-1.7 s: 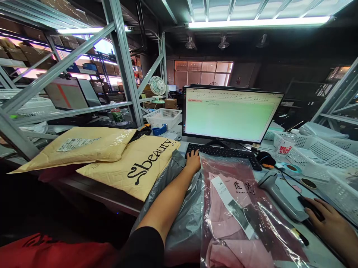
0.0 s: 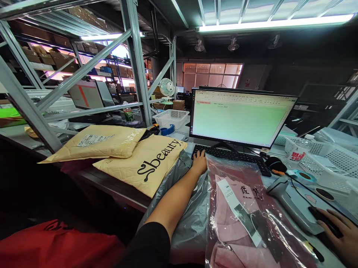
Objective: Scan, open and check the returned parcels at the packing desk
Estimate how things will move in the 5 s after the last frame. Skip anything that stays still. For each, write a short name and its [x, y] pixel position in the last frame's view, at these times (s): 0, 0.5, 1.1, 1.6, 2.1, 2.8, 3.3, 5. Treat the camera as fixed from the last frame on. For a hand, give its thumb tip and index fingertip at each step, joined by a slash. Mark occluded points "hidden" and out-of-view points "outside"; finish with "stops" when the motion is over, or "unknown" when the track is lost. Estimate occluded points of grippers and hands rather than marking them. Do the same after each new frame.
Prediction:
black computer mouse: hidden hidden [328, 224] [327, 222] [327, 221] [327, 220] [329, 220] [340, 226]
left hand: [205, 162]/[208, 156] [205, 162]/[208, 158] [206, 162]/[208, 157] [206, 161]/[208, 157] [206, 161]/[208, 156] [206, 161]/[208, 156] [216, 154]/[212, 149] unknown

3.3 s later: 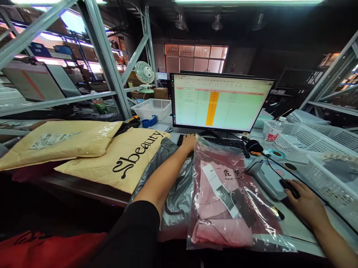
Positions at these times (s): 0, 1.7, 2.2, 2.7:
black computer mouse: [290, 188] [298, 192] [300, 191] [332, 219]
right hand: [286, 188]/[285, 180] [287, 187]/[284, 180] [290, 185]/[292, 176] [231, 244]/[226, 206]

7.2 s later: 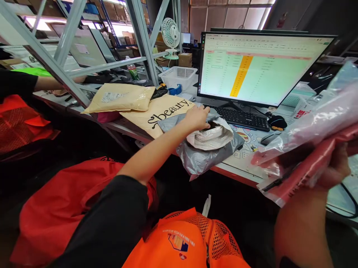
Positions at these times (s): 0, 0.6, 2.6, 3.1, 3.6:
grey plastic mailer bag: [204, 143] [196, 155] [182, 191] [172, 204] [172, 201]
pink garments in clear plastic bags: [310, 141] [264, 133] [172, 241] [165, 208] hidden
left hand: [208, 128]/[208, 114] [191, 124]/[192, 123] [161, 202]/[166, 189] [147, 204]/[158, 192] [152, 201]/[155, 189]
right hand: [337, 143]/[316, 130] [265, 132]/[257, 127] [174, 264]/[175, 216] [168, 205]/[163, 194] [165, 184]/[166, 179]

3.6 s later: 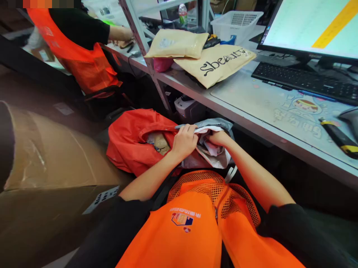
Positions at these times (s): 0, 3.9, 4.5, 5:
grey plastic mailer bag: [209, 144] [208, 143] [207, 150] [208, 153]
left hand: [196, 136]/[198, 129] [214, 175]/[220, 150] [206, 147]/[204, 141] [219, 152]/[215, 148]

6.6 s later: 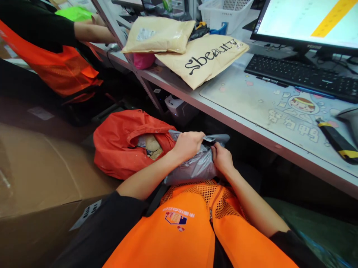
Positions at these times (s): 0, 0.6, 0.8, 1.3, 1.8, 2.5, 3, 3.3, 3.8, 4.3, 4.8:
grey plastic mailer bag: [197, 160] [203, 157] [202, 154] [199, 156] [199, 156] [201, 148] [201, 147] [201, 146] [201, 148] [206, 149] [205, 147]
left hand: [203, 141]/[204, 142] [196, 166]/[199, 167] [197, 167]/[200, 168] [199, 168]/[199, 165] [197, 159]/[199, 156] [190, 147]/[190, 146] [190, 139]/[191, 139] [188, 136]/[192, 136] [192, 160]/[191, 154] [191, 160]/[190, 161] [191, 157]/[194, 161]
right hand: [212, 147]/[210, 149] [228, 150]/[226, 148] [221, 157]/[218, 151] [222, 163]/[221, 164] [212, 164]/[211, 163] [216, 150]/[222, 156] [210, 147]/[215, 150] [208, 149]/[210, 148] [215, 153]/[214, 154] [227, 169]/[224, 170] [223, 161]/[221, 161]

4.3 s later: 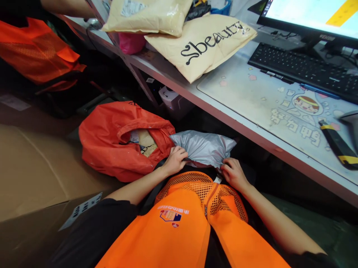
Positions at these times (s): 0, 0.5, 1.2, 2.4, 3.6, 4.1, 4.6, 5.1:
grey plastic mailer bag: [202, 148] [202, 146] [201, 148] [210, 165] hidden hidden [190, 144] [189, 155]
yellow tape dispenser: [197, 7] [197, 7] [197, 7] [197, 7] hidden outside [244, 117] [225, 165]
left hand: [187, 159]/[186, 161] [187, 157]/[190, 161] [186, 167]/[191, 157] [186, 158]/[192, 158] unknown
right hand: [224, 170]/[221, 171] [220, 161]/[217, 161] [217, 168]/[218, 159] [243, 178]/[233, 170] unknown

